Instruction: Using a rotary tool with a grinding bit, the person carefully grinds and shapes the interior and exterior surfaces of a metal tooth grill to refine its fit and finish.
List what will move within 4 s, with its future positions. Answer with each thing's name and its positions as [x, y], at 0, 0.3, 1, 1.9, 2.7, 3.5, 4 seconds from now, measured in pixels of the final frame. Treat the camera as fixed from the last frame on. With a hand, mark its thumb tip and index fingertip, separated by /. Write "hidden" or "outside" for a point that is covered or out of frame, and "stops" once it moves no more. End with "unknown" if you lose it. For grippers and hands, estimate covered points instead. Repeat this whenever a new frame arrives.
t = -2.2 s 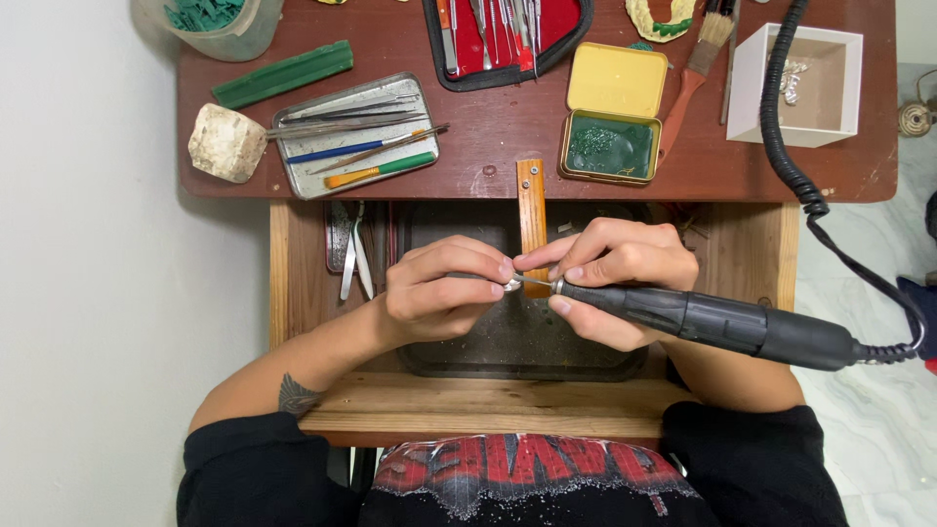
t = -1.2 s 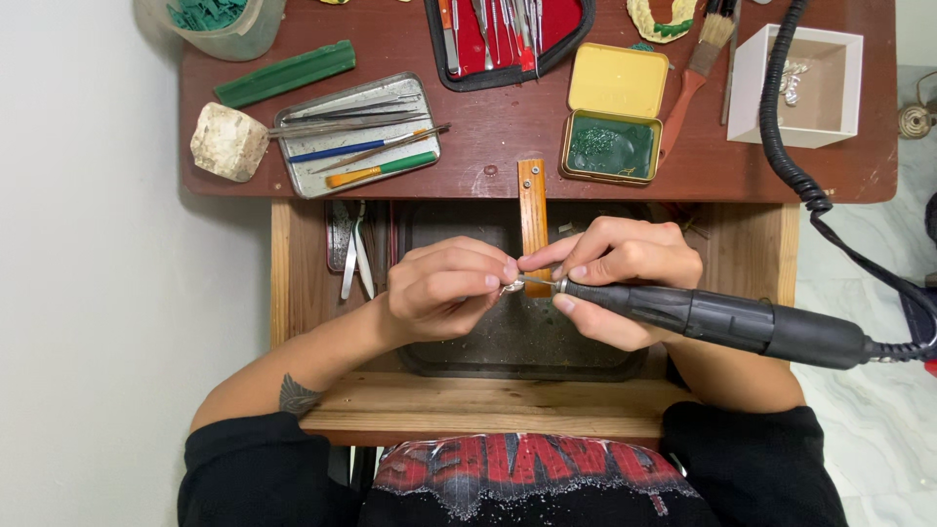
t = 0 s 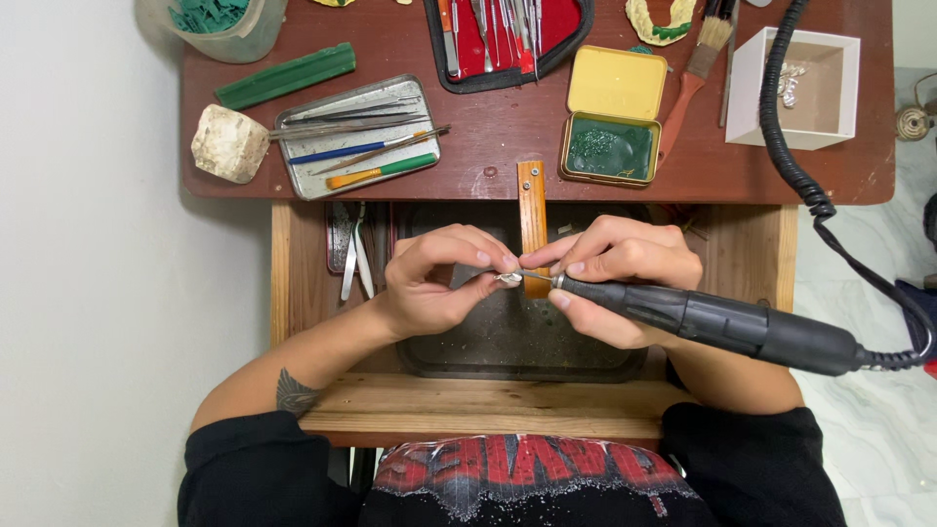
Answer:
silver tooth grill: [509, 278] [510, 282] [511, 272] [490, 243] [504, 270] stops
left hand: [515, 275]/[494, 268] [513, 278]/[493, 272] [508, 278]/[509, 288] [505, 254]/[501, 232] [517, 287]/[502, 265] [522, 291]/[498, 278] [522, 288]/[499, 276]
right hand: [552, 294]/[570, 283] [551, 297]/[571, 287] [576, 297]/[594, 280] [565, 290]/[587, 273] [555, 299]/[575, 286] [546, 293]/[564, 281] [549, 291]/[566, 280]

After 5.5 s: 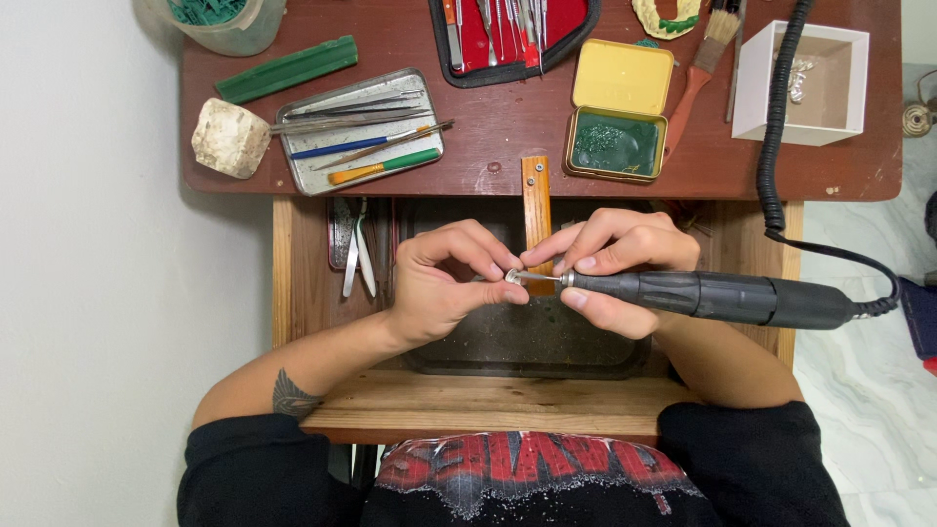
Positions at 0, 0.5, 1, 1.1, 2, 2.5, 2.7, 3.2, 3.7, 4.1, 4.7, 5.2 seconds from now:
black rotary tool: [707, 296] [706, 294] [711, 295] [708, 294] [717, 283] [720, 271] [714, 273] [714, 282] [719, 284] [747, 268] [779, 267] [785, 271]
left hand: [525, 297]/[499, 279] [527, 298]/[499, 278] [529, 302]/[499, 282] [530, 303]/[499, 283] [528, 295]/[507, 270] [511, 277]/[517, 240] [512, 283]/[518, 238] [517, 282]/[510, 256] [519, 280]/[512, 259] [517, 237]/[515, 227] [432, 261]/[434, 244] [433, 250]/[437, 249]
right hand: [564, 293]/[583, 276] [562, 292]/[581, 277] [560, 298]/[581, 282] [560, 296]/[580, 280] [572, 294]/[590, 275] [580, 289]/[595, 264] [572, 292]/[587, 267] [563, 286]/[580, 272] [565, 284]/[584, 270] [597, 259]/[618, 242] [638, 244]/[673, 226] [633, 252]/[669, 233]

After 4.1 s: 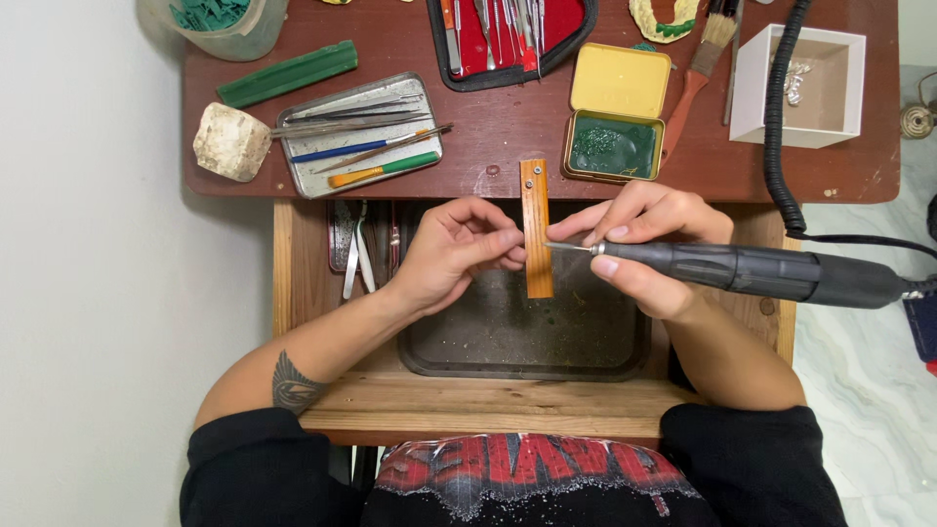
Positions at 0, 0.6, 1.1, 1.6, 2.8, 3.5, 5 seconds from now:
black rotary tool: [744, 269] [775, 269] [781, 272] [783, 280] [767, 337] [755, 323] [738, 349]
silver tooth grill: hidden hidden hidden [503, 275] [523, 292] [526, 279] [523, 280]
left hand: [516, 239]/[514, 229] [432, 263]/[434, 246] [433, 252]/[437, 251] [505, 295]/[489, 283] [513, 295]/[511, 283] stops
right hand: [595, 261]/[615, 244] [635, 246]/[669, 227] [630, 254]/[666, 234] [636, 270]/[664, 243] [607, 313]/[638, 296] [583, 298]/[614, 283] [573, 303]/[602, 292]

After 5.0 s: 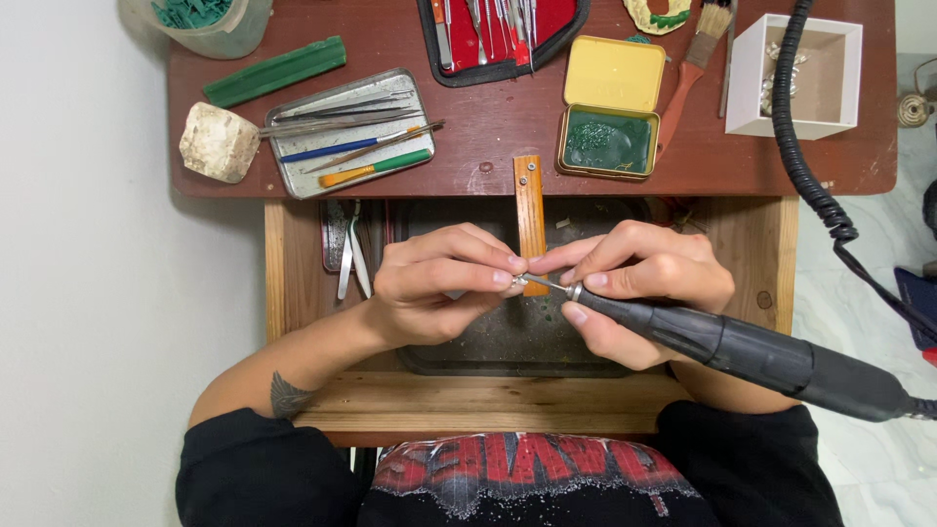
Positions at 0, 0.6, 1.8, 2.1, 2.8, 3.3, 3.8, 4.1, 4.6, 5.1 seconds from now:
black rotary tool: [736, 348] [749, 347] [742, 322] [747, 326] [745, 352] [743, 338] [741, 337] [735, 331] [743, 334] [757, 319]
left hand: [514, 292]/[508, 282] [515, 293]/[509, 283] [519, 295]/[511, 281] [516, 296]/[513, 284] [514, 296]/[508, 283] [512, 301]/[515, 293] [510, 295]/[512, 289] [512, 300]/[517, 293] [509, 297]/[516, 294] [498, 299]/[517, 305]
right hand: [569, 303]/[598, 291] [572, 306]/[604, 297] [586, 302]/[611, 284] [578, 304]/[608, 288] [577, 312]/[609, 300] [582, 304]/[612, 292] [579, 304]/[608, 292] [581, 302]/[606, 289] [581, 302]/[607, 291] [594, 308]/[623, 293]

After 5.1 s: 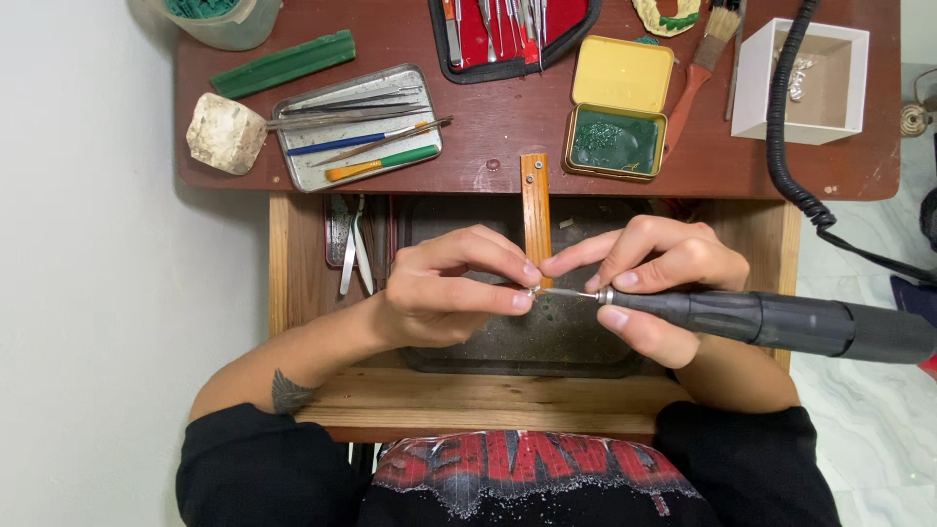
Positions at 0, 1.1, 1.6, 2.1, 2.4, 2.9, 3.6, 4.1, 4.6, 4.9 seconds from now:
black rotary tool: [767, 319] [762, 332] [760, 348] [757, 347] [757, 345] [758, 336] [767, 305] [765, 299] [786, 305] [765, 324]
left hand: [507, 296]/[526, 302] [519, 300]/[514, 294] [527, 310]/[506, 286] [526, 308]/[517, 300] [527, 310]/[518, 303] [526, 308]/[519, 301] [527, 308]/[525, 301] [525, 306]/[526, 302] [530, 304]/[520, 297] [532, 304]/[523, 287]
right hand: [603, 306]/[633, 292] [603, 308]/[632, 290] [592, 313]/[625, 301] [579, 304]/[611, 297] [581, 308]/[612, 298] [580, 308]/[609, 293] [589, 300]/[612, 284] [588, 301]/[611, 285] [616, 296]/[642, 273] [591, 304]/[618, 287]

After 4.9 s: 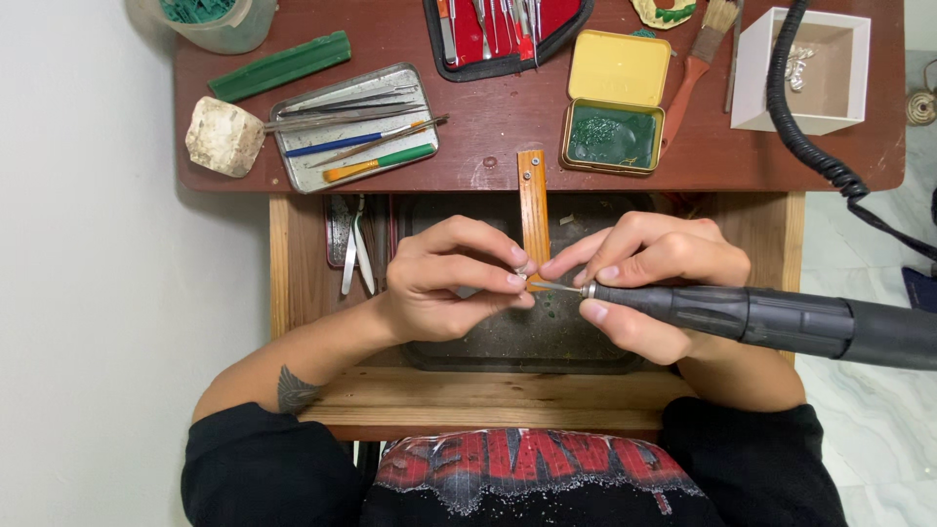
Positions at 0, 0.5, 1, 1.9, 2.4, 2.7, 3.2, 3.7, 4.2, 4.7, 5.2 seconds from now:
black rotary tool: [761, 318] [757, 339] [751, 346] [751, 342] [752, 340] [753, 337] [760, 321] [748, 359] [746, 358] [742, 364] [744, 366]
silver tooth grill: [521, 277] [519, 274] [521, 281] [522, 280] [520, 282] [520, 283] [518, 284] [521, 292] [519, 294] stops
left hand: [528, 300]/[518, 284] [523, 290]/[504, 268] [519, 292]/[507, 285] [523, 293]/[506, 284] [525, 296]/[506, 286] [526, 296]/[505, 286] [519, 297]/[502, 285] [508, 289]/[504, 293] [502, 292]/[501, 299] [498, 295]/[500, 305] [497, 299]/[498, 306]
right hand: [586, 299]/[613, 282] [578, 296]/[609, 287] [564, 300]/[598, 292] [568, 300]/[597, 290] [571, 301]/[599, 292] [572, 300]/[602, 291] [589, 300]/[618, 284] [564, 313]/[602, 303] [563, 319]/[599, 305] [562, 325]/[597, 312] [565, 329]/[602, 317]

